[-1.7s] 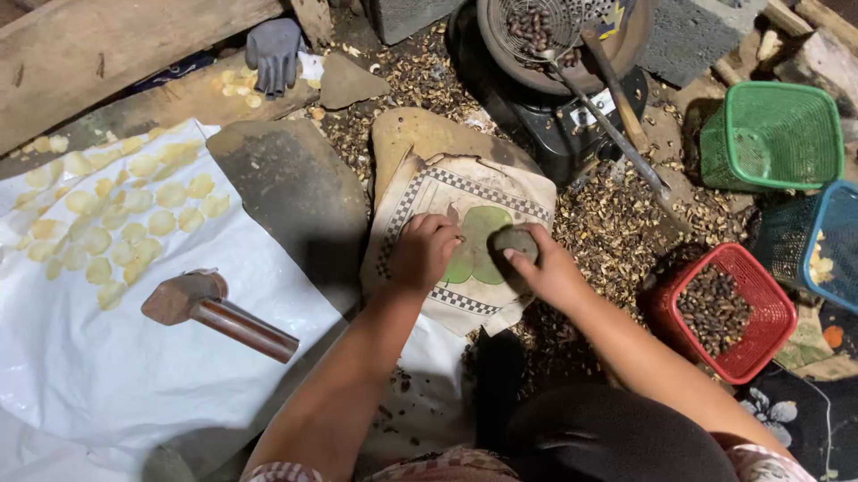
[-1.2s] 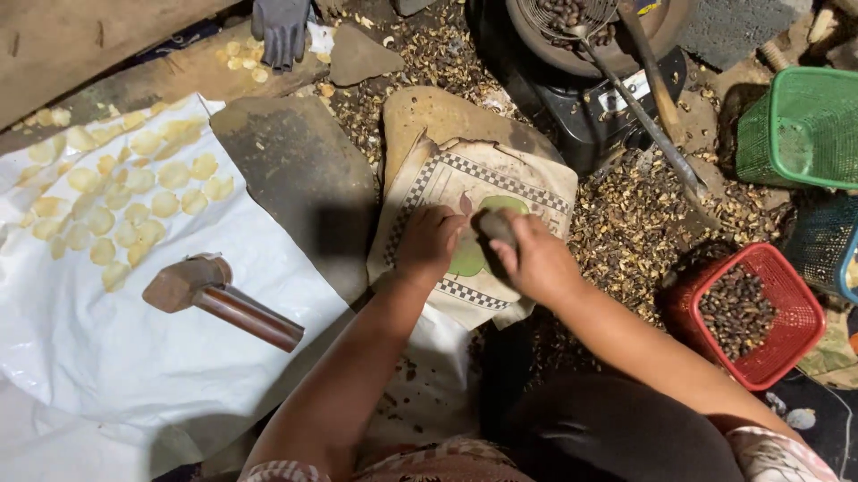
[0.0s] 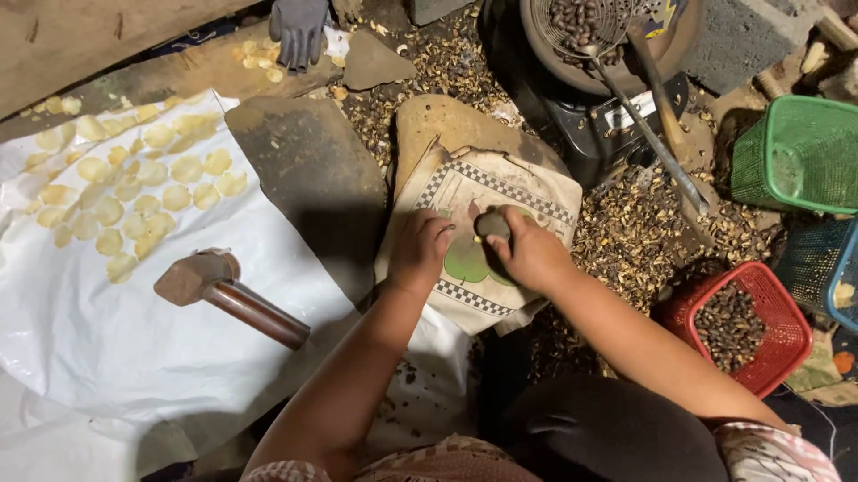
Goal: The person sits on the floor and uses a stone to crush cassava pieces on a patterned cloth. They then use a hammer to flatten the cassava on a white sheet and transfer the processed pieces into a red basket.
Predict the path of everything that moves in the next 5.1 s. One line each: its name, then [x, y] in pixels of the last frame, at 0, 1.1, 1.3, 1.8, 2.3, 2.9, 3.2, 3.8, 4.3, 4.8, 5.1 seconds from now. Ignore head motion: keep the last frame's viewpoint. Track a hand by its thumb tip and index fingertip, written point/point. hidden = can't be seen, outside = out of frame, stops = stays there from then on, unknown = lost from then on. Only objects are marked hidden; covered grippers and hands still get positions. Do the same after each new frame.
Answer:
round grey stone: [491, 225] [476, 226] [466, 222] [471, 222] [460, 222] [472, 223] [458, 222] [447, 218] [500, 196] stops
handful of pale yellow kernels: hidden hidden hidden hidden hidden hidden hidden hidden [478, 246] [478, 246] [465, 258]
left hand: [449, 231]/[450, 225] [460, 240]/[454, 224] [436, 237]/[438, 222] [450, 230]/[447, 222] [431, 240]/[428, 235] [454, 251]/[426, 212] [460, 262]/[415, 212] [460, 261]/[417, 213] [457, 254]/[453, 226] [458, 234]/[459, 238] [447, 262]/[442, 256]
right hand: [496, 244]/[501, 218] [481, 249]/[485, 216] [474, 243]/[477, 209] [473, 240]/[479, 217] [469, 243]/[469, 212] [474, 245]/[484, 213] [467, 243]/[471, 212] [456, 239]/[456, 214] [523, 230]/[523, 214] [511, 292]/[494, 277] [474, 248]/[475, 238]

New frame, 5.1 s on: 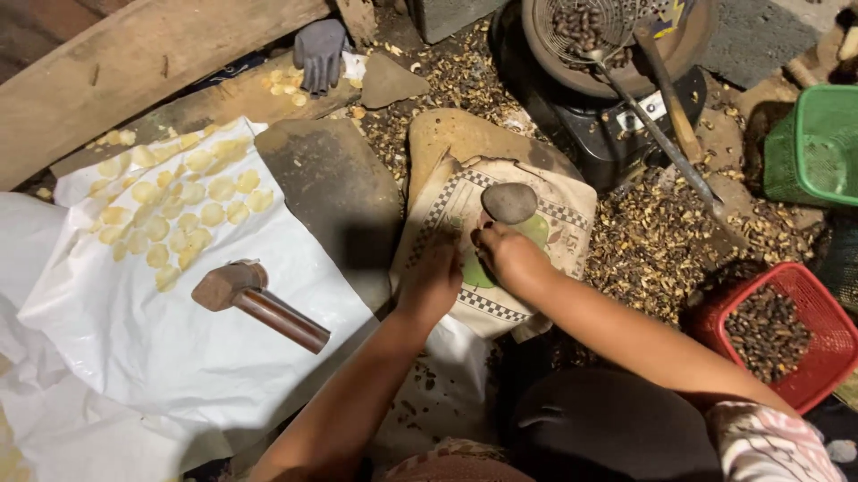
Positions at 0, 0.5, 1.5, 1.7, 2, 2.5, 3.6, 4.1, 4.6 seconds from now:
hammer with brown handle: [255, 301] [255, 301] [262, 290] [272, 292] [194, 214] [205, 216] [220, 262] [209, 256] [159, 259]
handful of pale yellow kernels: [474, 263] [451, 283] hidden hidden hidden hidden hidden hidden hidden
left hand: [456, 268]/[451, 262] [454, 267]/[458, 270] [202, 253]/[203, 239] [210, 246]/[206, 244] [204, 245]/[204, 240] [157, 288]/[148, 281] [164, 300]/[151, 294] [156, 307]/[137, 297] [164, 293]/[160, 292]
right hand: [483, 254]/[484, 244] [457, 280]/[450, 250] [248, 315]/[274, 298] [252, 314]/[282, 290] [181, 247]/[190, 250] [189, 238]/[222, 221] [208, 285]/[234, 262] [199, 281]/[227, 260] [142, 286]/[176, 269]

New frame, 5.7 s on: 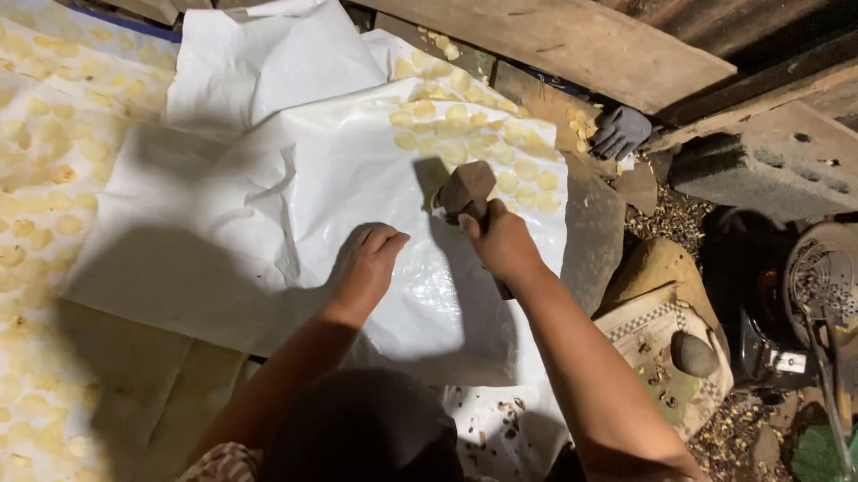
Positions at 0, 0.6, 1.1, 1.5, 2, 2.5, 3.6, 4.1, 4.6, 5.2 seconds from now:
hammer with brown handle: [472, 204] [523, 208] [461, 209] [439, 205] [448, 220] [534, 286] [557, 256] stops
left hand: [400, 244]/[408, 237] [429, 227]/[419, 187] [389, 220]/[386, 193] [389, 217]/[387, 192] [390, 220]/[391, 196] [428, 233]/[396, 186] [306, 208]/[296, 151] unknown
right hand: [466, 220]/[484, 220] [503, 233]/[505, 232] [450, 231]/[477, 231] [437, 226]/[460, 220] [442, 239]/[466, 235] [525, 297]/[542, 303] outside [824, 279]/[844, 290] [801, 279]/[799, 274] [704, 354]/[691, 336]

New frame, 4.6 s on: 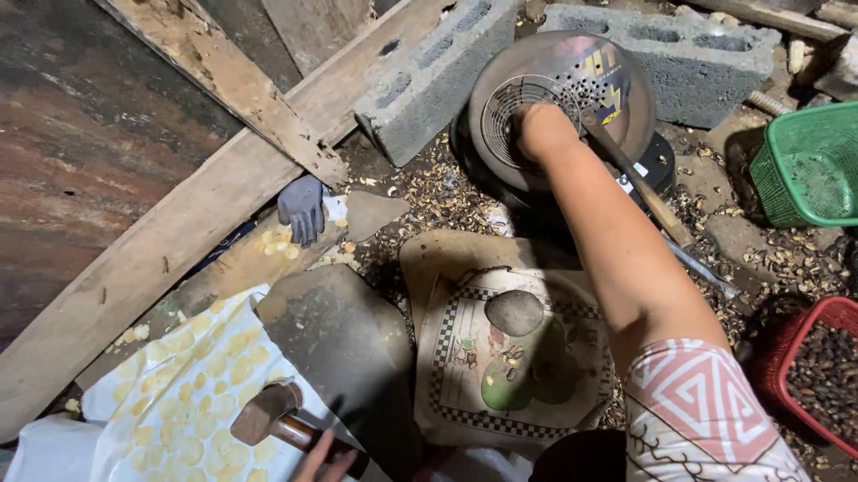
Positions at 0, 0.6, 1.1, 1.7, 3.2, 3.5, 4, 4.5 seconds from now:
round grey stone: [515, 312] [515, 312] [501, 317] [504, 378] [532, 366] [514, 397] [519, 366] [509, 349]
left hand: [364, 469]/[356, 433] [418, 356]/[431, 365] [499, 374]/[497, 365] [488, 373]/[488, 361] [490, 372]/[486, 362] [491, 372]/[487, 362] [498, 375]/[490, 361] [488, 376]/[479, 360]
right hand: [525, 134]/[523, 128] [459, 366]/[450, 348] [513, 347]/[493, 315] [510, 403]/[502, 366] [531, 392]/[524, 355] [517, 417]/[514, 382] [523, 386]/[517, 347] [514, 369]/[512, 338]

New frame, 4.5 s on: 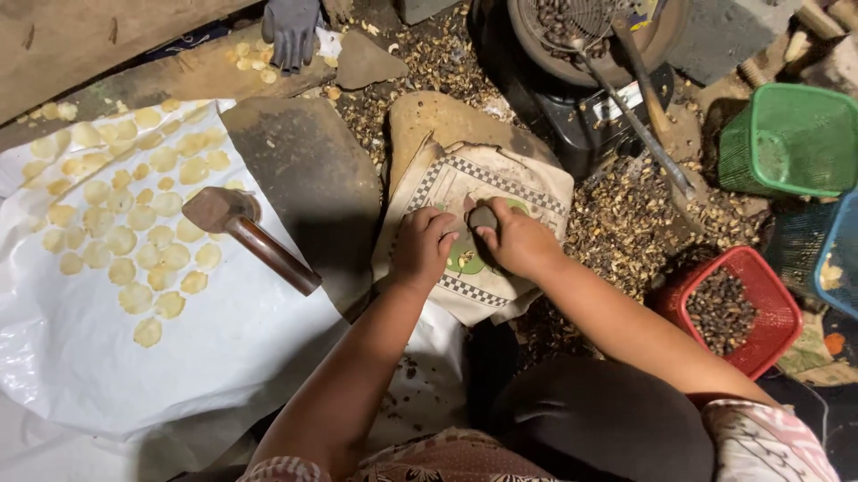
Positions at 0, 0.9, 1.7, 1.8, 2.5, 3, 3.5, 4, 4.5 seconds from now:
round grey stone: [481, 220] [466, 202] [463, 211] [459, 208] [444, 216] [483, 199] [506, 197] stops
left hand: [457, 237]/[453, 219] [439, 232]/[435, 225] [426, 234]/[427, 225] [428, 232]/[428, 222] [438, 254]/[422, 216] [435, 266]/[424, 224] [444, 334]/[435, 289] [432, 369]/[444, 339] [425, 371]/[436, 342]
right hand: [484, 234]/[488, 208] [472, 223]/[472, 196] [467, 224]/[468, 197] [464, 224]/[464, 198] [450, 226]/[449, 197] [482, 221]/[470, 188] [477, 238]/[481, 228] [470, 263]/[470, 256] [476, 240]/[471, 224]

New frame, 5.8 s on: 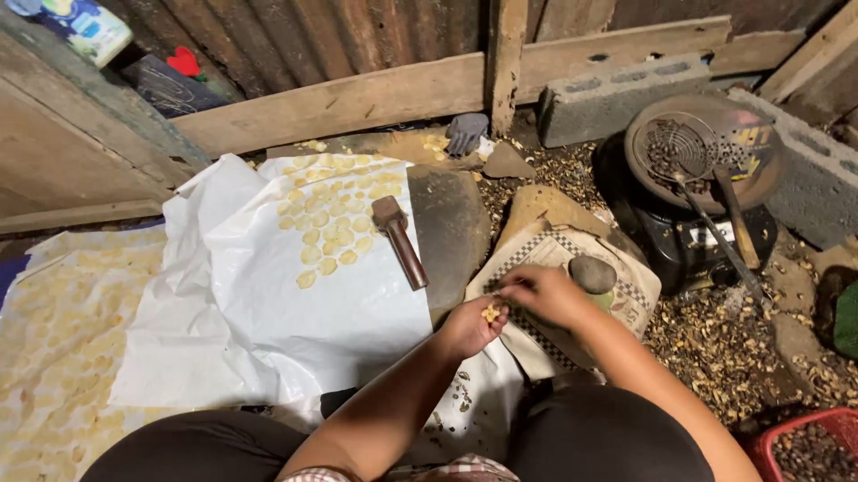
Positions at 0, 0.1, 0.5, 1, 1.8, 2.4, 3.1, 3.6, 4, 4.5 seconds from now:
hammer with brown handle: [398, 237] [398, 237] [398, 237] [396, 206] [254, 203] [272, 229] [235, 194] [264, 235] [296, 258] [376, 269]
handful of pale yellow kernels: [491, 313] [483, 311] [257, 247] hidden hidden hidden hidden hidden hidden hidden
left hand: [493, 292]/[499, 299] [488, 296]/[493, 298] [252, 231]/[263, 219] [244, 281]/[248, 278] [274, 255]/[268, 252] [250, 269]/[251, 264] [267, 263]/[254, 253] [242, 270]/[237, 264] [264, 265]/[253, 252] [261, 261]/[259, 254]
right hand: [512, 294]/[506, 283] [540, 274]/[538, 265] [428, 244]/[426, 240] [388, 221]/[415, 213] [254, 223]/[274, 221] [272, 240]/[292, 232] [244, 219]/[255, 211] [264, 250]/[289, 236] [291, 272]/[316, 263] [369, 283]/[390, 281]

